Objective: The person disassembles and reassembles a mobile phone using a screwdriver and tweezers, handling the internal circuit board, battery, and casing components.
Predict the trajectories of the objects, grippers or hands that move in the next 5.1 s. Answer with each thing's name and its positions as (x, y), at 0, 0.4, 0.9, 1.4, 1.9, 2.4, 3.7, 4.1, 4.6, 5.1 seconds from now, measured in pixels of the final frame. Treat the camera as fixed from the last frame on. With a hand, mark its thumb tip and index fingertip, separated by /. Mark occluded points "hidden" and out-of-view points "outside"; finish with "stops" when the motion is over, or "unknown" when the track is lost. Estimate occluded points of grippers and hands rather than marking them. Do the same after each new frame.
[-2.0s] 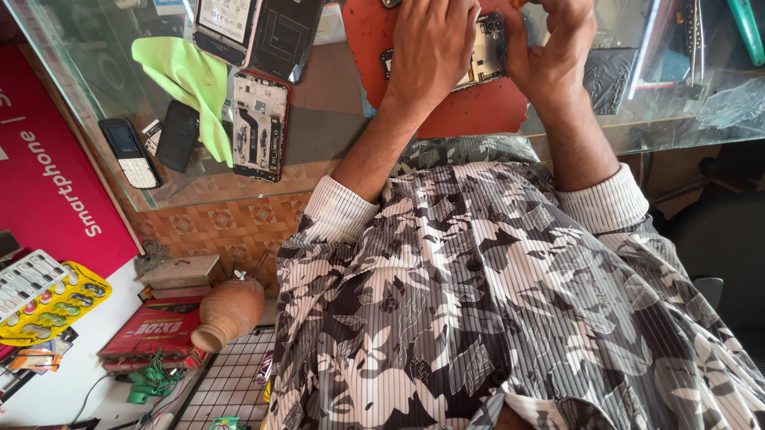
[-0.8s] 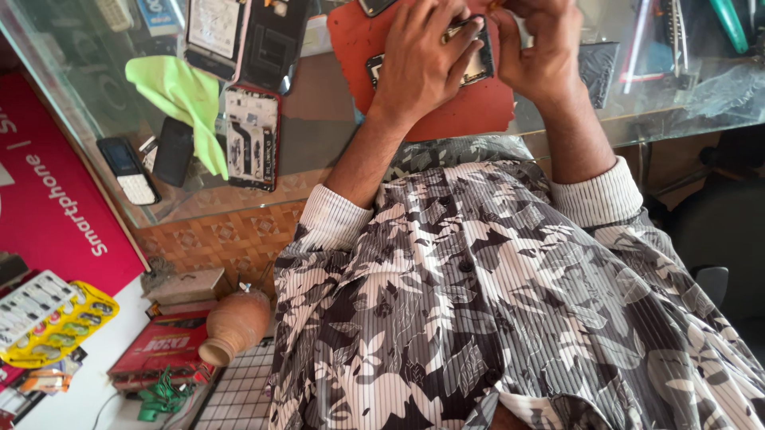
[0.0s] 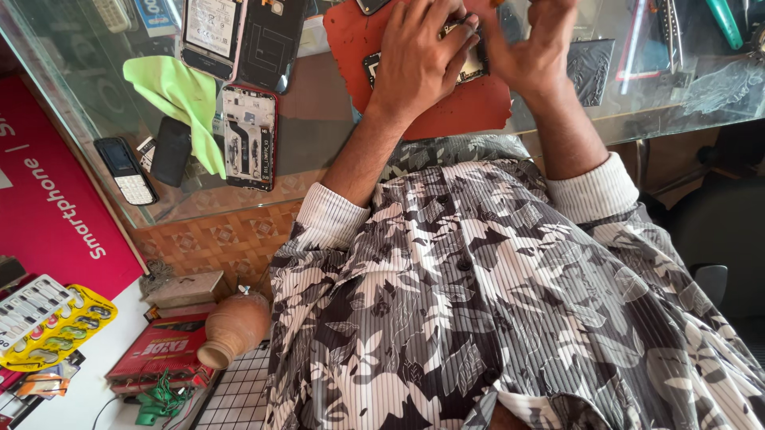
orange precision screwdriver: (497, 4) (499, 3) (507, 4) (557, 8) (560, 11) outside outside outside (579, 19) (598, 26)
left hand: (477, 38)/(469, 24) (471, 32)/(465, 22) (466, 28)/(461, 18) (473, 8)/(471, 17) (477, 23)/(474, 4) (530, 28)/(519, 25) (481, 12)/(470, 8) (492, 30)/(474, 34) (498, 95)/(495, 51) (517, 61)/(506, 45)
right hand: (499, 16)/outside (501, 14)/outside (507, 9)/outside (538, 10)/outside (539, 16)/outside (570, 14)/outside (546, 5)/outside outside (549, 39)/(628, 1) (571, 34)/(654, 7)

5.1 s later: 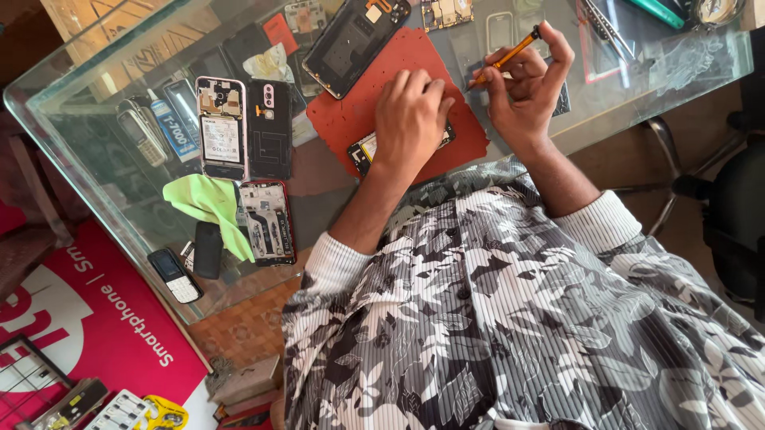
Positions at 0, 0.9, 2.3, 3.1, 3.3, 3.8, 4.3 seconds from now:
orange precision screwdriver: (507, 56) (515, 53) (453, 94) (461, 84) (455, 97) (448, 94) (449, 92)
left hand: (450, 99)/(438, 89) (361, 83)/(347, 70) (436, 154)/(410, 116) (437, 155)/(410, 119) (436, 157)/(409, 121) (442, 147)/(434, 113) (442, 147)/(434, 112)
right hand: (490, 68)/(543, 32) (500, 60)/(553, 27) (453, 109)/(460, 93) (449, 93)/(463, 71) (449, 104)/(462, 88) (449, 99)/(445, 95) (442, 96)/(457, 75)

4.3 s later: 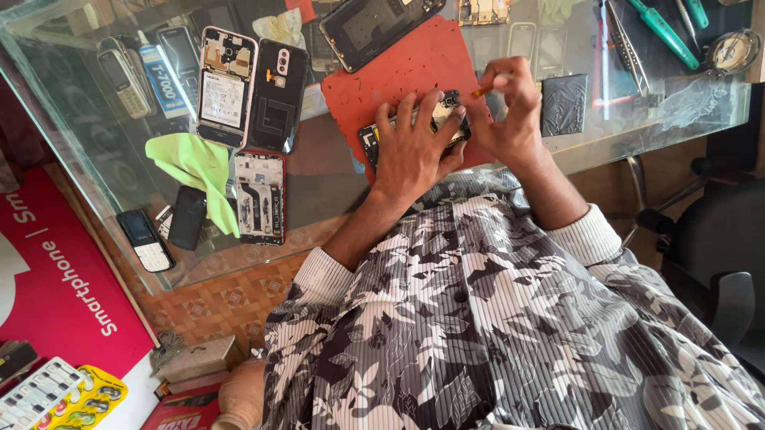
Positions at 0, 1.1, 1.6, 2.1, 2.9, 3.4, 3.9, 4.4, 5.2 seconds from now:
orange precision screwdriver: (483, 90) (499, 78) (528, 73) (524, 72) (521, 72) (523, 71) (526, 65) (518, 70) (534, 68)
left hand: (460, 145)/(460, 108) (465, 139)/(453, 107) (457, 100)/(450, 95) (382, 19)/(369, 2) (458, 89)/(451, 83) (446, 96)/(434, 93) (458, 77)/(445, 76) (445, 80)/(438, 80) (460, 98)/(448, 88)
right hand: (472, 92)/(499, 72) (490, 89)/(519, 58) (510, 82)/(566, 50) (504, 84)/(558, 49) (502, 86)/(560, 50) (506, 83)/(562, 48) (509, 77)/(568, 41) (501, 83)/(557, 47) (515, 83)/(570, 40)

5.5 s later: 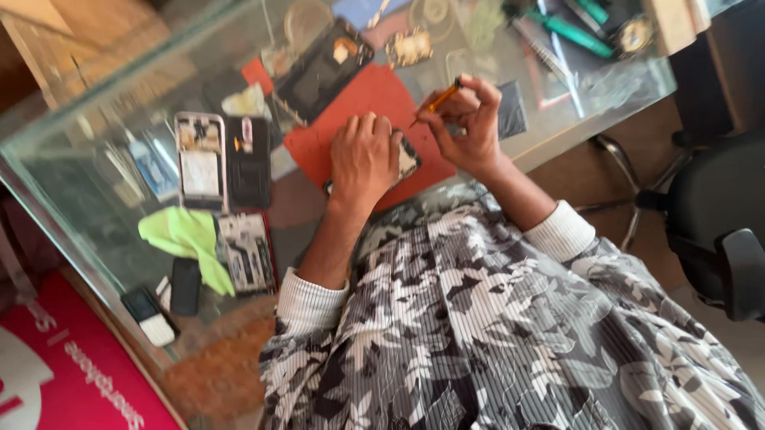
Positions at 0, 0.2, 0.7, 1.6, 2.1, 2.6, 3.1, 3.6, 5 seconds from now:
orange precision screwdriver: (440, 99) (427, 102) (421, 108) (415, 107) (431, 129) stops
opened black smartphone with yellow-edged battery: (375, 171) (375, 164) (376, 164) (372, 165) (368, 175) (373, 181) (374, 178) (379, 186) (378, 188)
left hand: (401, 136)/(386, 134) (417, 174)/(382, 139) (413, 178)/(393, 146) (390, 137)/(390, 124) (390, 124)/(386, 122) (390, 127)/(385, 116) (393, 123)/(386, 127) (383, 131)/(374, 124) (386, 135)/(378, 131)
right hand: (428, 115)/(462, 80) (417, 116)/(448, 89) (414, 121)/(439, 97) (417, 115)/(428, 91) (425, 148)/(449, 102) (425, 147)/(442, 110) stops

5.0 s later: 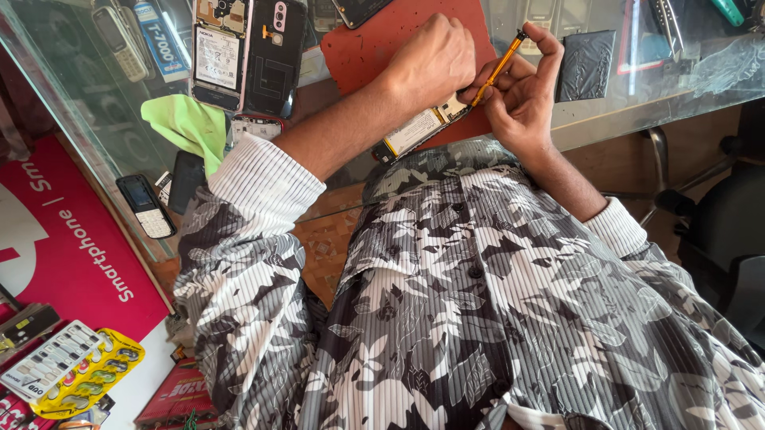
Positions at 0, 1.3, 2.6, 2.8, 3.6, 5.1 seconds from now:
orange precision screwdriver: (498, 68) (514, 42) (483, 46) (471, 58) (520, 23) (495, 66)
opened black smartphone with yellow-edged battery: (422, 124) (425, 116) (423, 104) (422, 106) (422, 110) (421, 128)
left hand: (444, 61)/(437, 55) (450, 74)/(439, 62) (464, 125)/(447, 83) (462, 123)/(447, 81) (441, 78)/(440, 64) (439, 54)/(435, 58)
right hand: (490, 83)/(528, 36) (501, 56)/(555, 16) (474, 54)/(507, 28) (453, 71)/(483, 54) (496, 44)/outside (485, 82)/(533, 37)

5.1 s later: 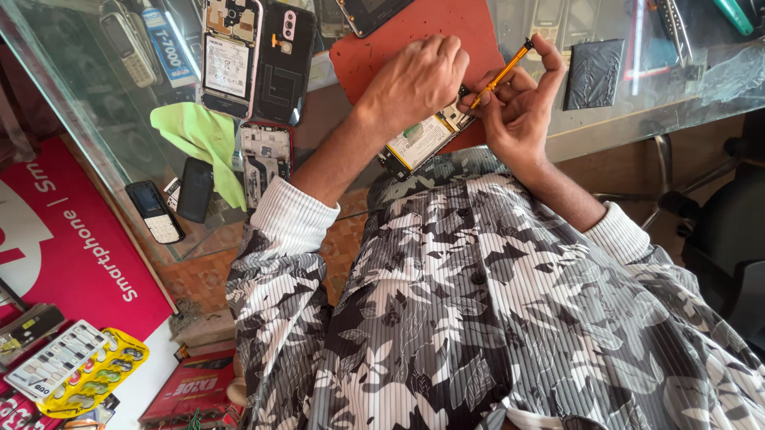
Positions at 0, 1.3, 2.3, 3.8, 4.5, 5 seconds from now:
orange precision screwdriver: (500, 75) (502, 75) (527, 86) (504, 81) (462, 142) (472, 151)
opened black smartphone with yellow-edged battery: (426, 134) (428, 137) (430, 112) (438, 105) (431, 99) (434, 100)
left hand: (445, 62)/(441, 66) (450, 73)/(441, 65) (456, 138)/(433, 86) (458, 128)/(450, 85) (462, 122)/(462, 98) (453, 114)/(439, 74)
right hand: (489, 91)/(538, 48) (488, 89)/(537, 48) (506, 95)/(565, 81) (487, 82)/(524, 62) (483, 129)/(465, 115) (488, 143)/(474, 133)

